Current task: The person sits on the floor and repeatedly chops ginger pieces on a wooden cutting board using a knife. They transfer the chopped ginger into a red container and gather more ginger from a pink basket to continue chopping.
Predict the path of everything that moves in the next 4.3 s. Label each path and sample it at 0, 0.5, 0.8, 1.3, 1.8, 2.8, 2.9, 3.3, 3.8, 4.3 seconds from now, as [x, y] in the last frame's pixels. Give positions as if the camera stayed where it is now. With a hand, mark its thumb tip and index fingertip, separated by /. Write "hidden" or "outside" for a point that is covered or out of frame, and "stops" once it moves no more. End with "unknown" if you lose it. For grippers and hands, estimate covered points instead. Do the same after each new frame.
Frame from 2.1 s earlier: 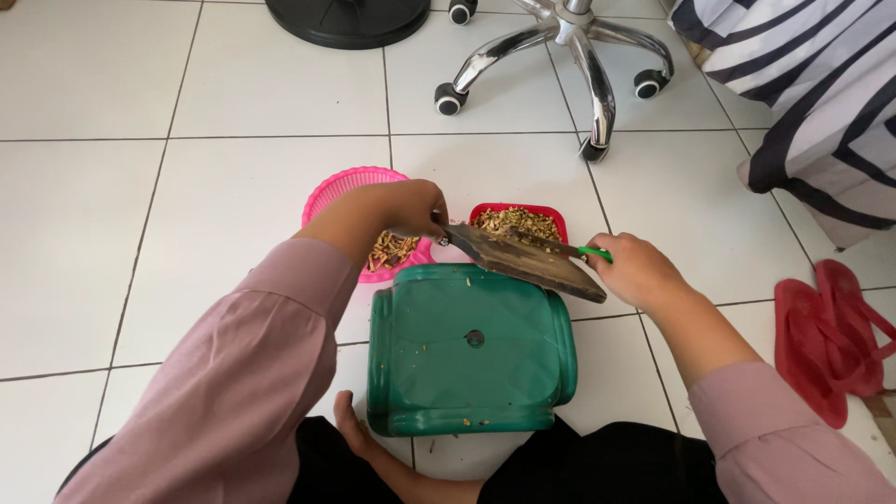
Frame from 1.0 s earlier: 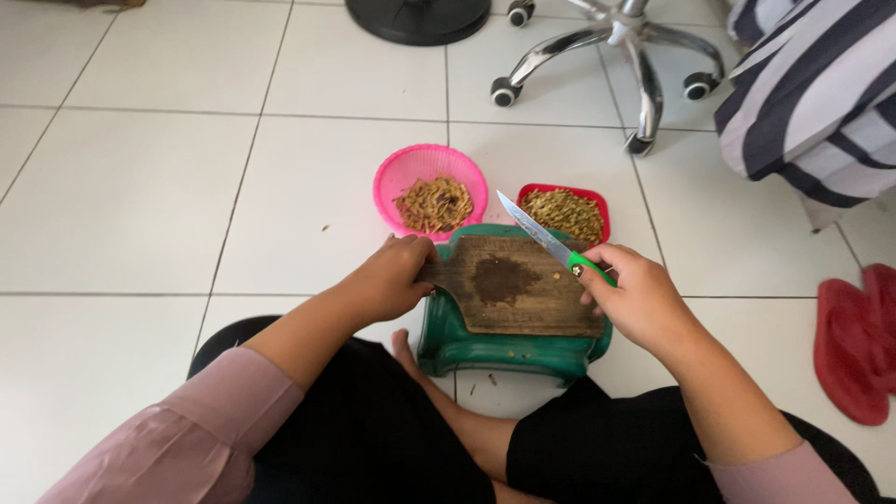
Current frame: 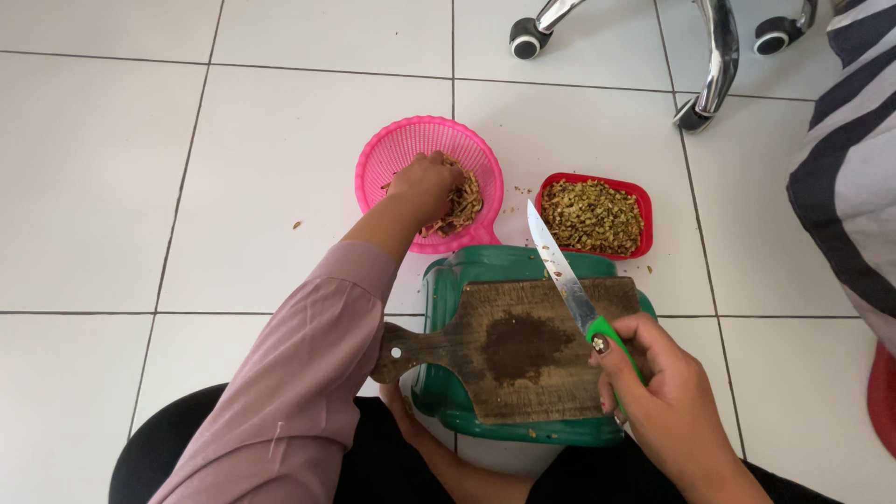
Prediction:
green-handled knife: [581, 308] [598, 301] [619, 311] [609, 359] [604, 354] [612, 376] [623, 373] [616, 380] stops
handful of ginger pieces: hidden [436, 164] [473, 216] [522, 371] [522, 356] [572, 336] [568, 330] [577, 339] stops
left hand: [438, 202]/[462, 184] [449, 178]/[450, 166] [501, 229]/[507, 214] [517, 394]/[553, 348] [502, 352]/[508, 341] [559, 340]/[555, 334] [555, 334]/[552, 329] [564, 342]/[561, 338] [559, 337]/[552, 328] [558, 333]/[546, 328]
right hand: [603, 348]/[597, 350] [614, 343]/[608, 344] [633, 351]/[628, 354] [622, 397]/[622, 397] [618, 392]/[619, 390] [618, 414]/[636, 412] [635, 412]/[653, 410] [623, 417]/[645, 424] stops

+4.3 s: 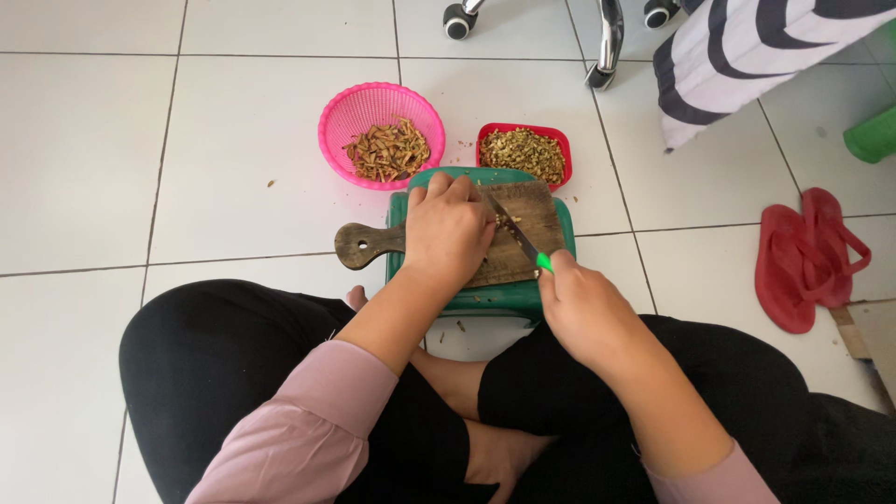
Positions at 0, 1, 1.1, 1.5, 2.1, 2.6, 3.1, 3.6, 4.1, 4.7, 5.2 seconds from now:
green-handled knife: [532, 251] [531, 265] [534, 260] [525, 253] [532, 249] [531, 248] [532, 267] [529, 271] [533, 250] [543, 261] [528, 270]
left hand: [489, 224]/[480, 222] [474, 224]/[474, 222] [478, 223]/[478, 219] [476, 226]/[475, 222] [475, 224]/[474, 221] [466, 229]/[462, 215] [486, 232]/[479, 229] [480, 230]/[473, 229] [472, 251]/[489, 245] [483, 251]/[475, 220] [487, 236]/[481, 230]
right hand: [541, 273]/[557, 280] [541, 290]/[557, 294] [543, 284]/[561, 288] [531, 275]/[547, 280] [546, 275]/[560, 278] [547, 271]/[547, 288] [539, 293]/[556, 297] [539, 298]/[556, 299] [547, 271]/[547, 289] [554, 287]/[571, 292] [534, 294]/[551, 302]

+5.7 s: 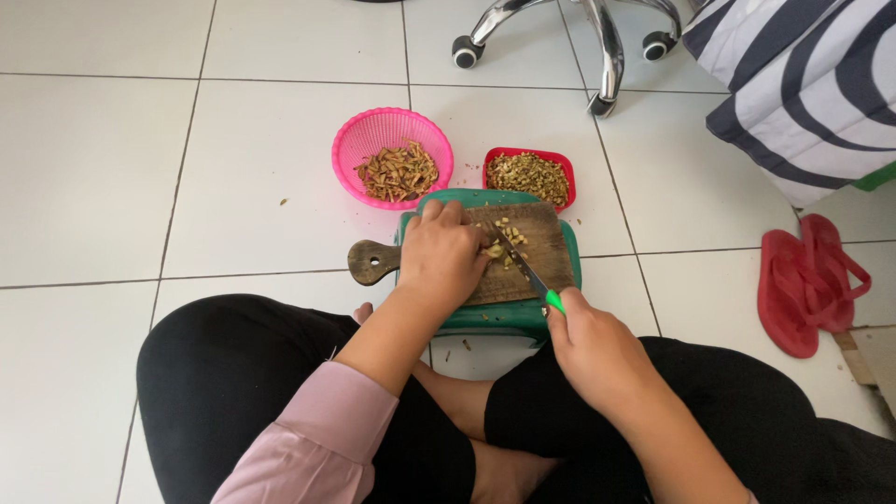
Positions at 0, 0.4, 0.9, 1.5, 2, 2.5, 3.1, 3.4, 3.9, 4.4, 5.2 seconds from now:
green-handled knife: [540, 287] [530, 275] [522, 278] [535, 284] [538, 273] [524, 278] [523, 281] [541, 271] [549, 280] [548, 282] [527, 295]
left hand: [486, 259]/[483, 247] [483, 251]/[482, 248] [489, 252]/[484, 252] [487, 255]/[479, 245] [488, 248]/[485, 246] [482, 254]/[482, 254] [484, 248]/[479, 249] [481, 253]/[479, 241] [485, 236]/[483, 235] [495, 249]/[489, 244] [486, 253]/[482, 253]
right hand: [551, 313]/[568, 318] [533, 294]/[544, 300] [530, 305]/[547, 308] [542, 309]/[561, 313] [550, 302]/[562, 307] [527, 294]/[541, 302] [531, 307]/[549, 314] [555, 300]/[558, 317] [558, 305]/[573, 315] [555, 310]/[570, 316] [528, 310]/[542, 318]

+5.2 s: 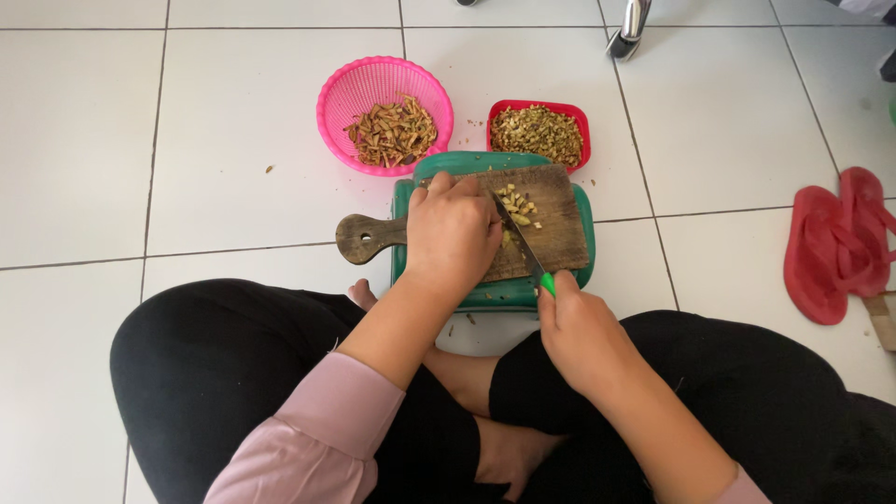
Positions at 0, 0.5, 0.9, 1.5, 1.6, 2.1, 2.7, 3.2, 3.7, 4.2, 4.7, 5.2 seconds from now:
green-handled knife: [536, 267] [532, 245] [537, 244] [538, 236] [532, 246] [535, 221] [518, 235] [507, 247] [522, 247] [528, 224] [547, 234] [557, 237]
handful of ginger pieces: [515, 209] [511, 207] [500, 212] [511, 207] [513, 206] [508, 202] [513, 210] [510, 212] [507, 208] [497, 202] [515, 198] [500, 204]
left hand: [490, 223]/[486, 223] [482, 215]/[484, 213] [459, 213]/[459, 190] [478, 215]/[471, 206] [478, 215]/[475, 206] [475, 210]/[472, 209] [478, 213]/[474, 211] [464, 216]/[465, 217] [469, 217]/[465, 203] [459, 212]/[464, 186] [521, 223]/[509, 202] [471, 220]/[465, 186]
right hand: [537, 284]/[553, 293] [545, 272]/[547, 288] [546, 272]/[558, 278] [545, 261]/[567, 265] [543, 270]/[563, 274] [551, 251]/[566, 271] [525, 255]/[534, 264] [515, 276]/[535, 281] [534, 272]/[551, 275] [537, 248]/[541, 268] [547, 265]/[555, 282] [567, 266]/[560, 282]

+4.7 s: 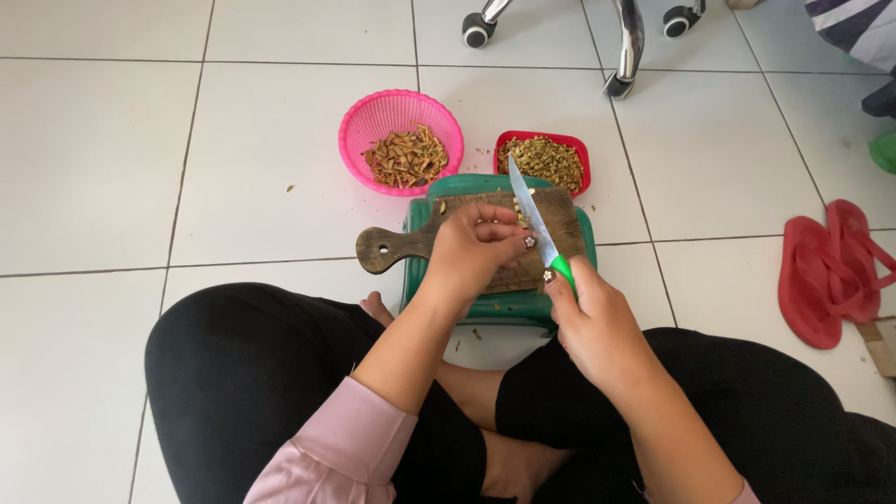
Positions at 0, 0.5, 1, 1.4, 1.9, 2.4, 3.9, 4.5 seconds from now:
green-handled knife: [549, 249] [559, 252] [533, 264] [520, 276] [527, 266] [530, 247] [524, 274] [526, 281]
handful of ginger pieces: [519, 214] [505, 220] [506, 225] [511, 223] [511, 224] [508, 220] [501, 228] [498, 228]
left hand: [524, 238]/[513, 218] [477, 233]/[472, 201] [478, 240]/[475, 208] [478, 237]/[479, 229] [479, 234]/[475, 234] [469, 237]/[478, 228] [468, 268]/[469, 243] [437, 232]/[444, 194]
right hand: [549, 278]/[556, 295] [567, 280]/[561, 296] [543, 292]/[558, 300] [526, 304]/[545, 311] [542, 290]/[557, 297] [543, 267]/[544, 292] [538, 299]/[545, 322] [538, 308]/[553, 317]

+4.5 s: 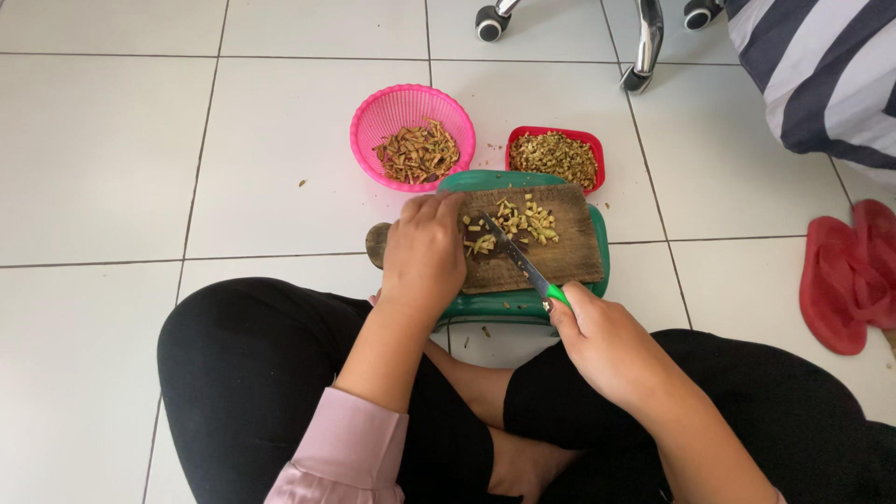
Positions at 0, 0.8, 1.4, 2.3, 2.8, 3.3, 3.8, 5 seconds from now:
green-handled knife: [539, 280] [522, 290] [526, 285] [509, 261] [502, 279] [572, 252] [518, 263] [597, 257]
left hand: [451, 230]/[458, 193] [476, 254]/[479, 251] [474, 245]/[475, 244] [465, 246]/[461, 226] [463, 249]/[455, 226] [507, 237]/[516, 213] [454, 197]/[464, 179] [413, 180]/[423, 154]
right hand: [551, 307]/[566, 317] [527, 322]/[549, 328] [533, 314]/[554, 318] [522, 281]/[528, 302] [511, 307]/[530, 313] [587, 276]/[582, 298] [529, 293]/[532, 300] [595, 285]/[594, 296]

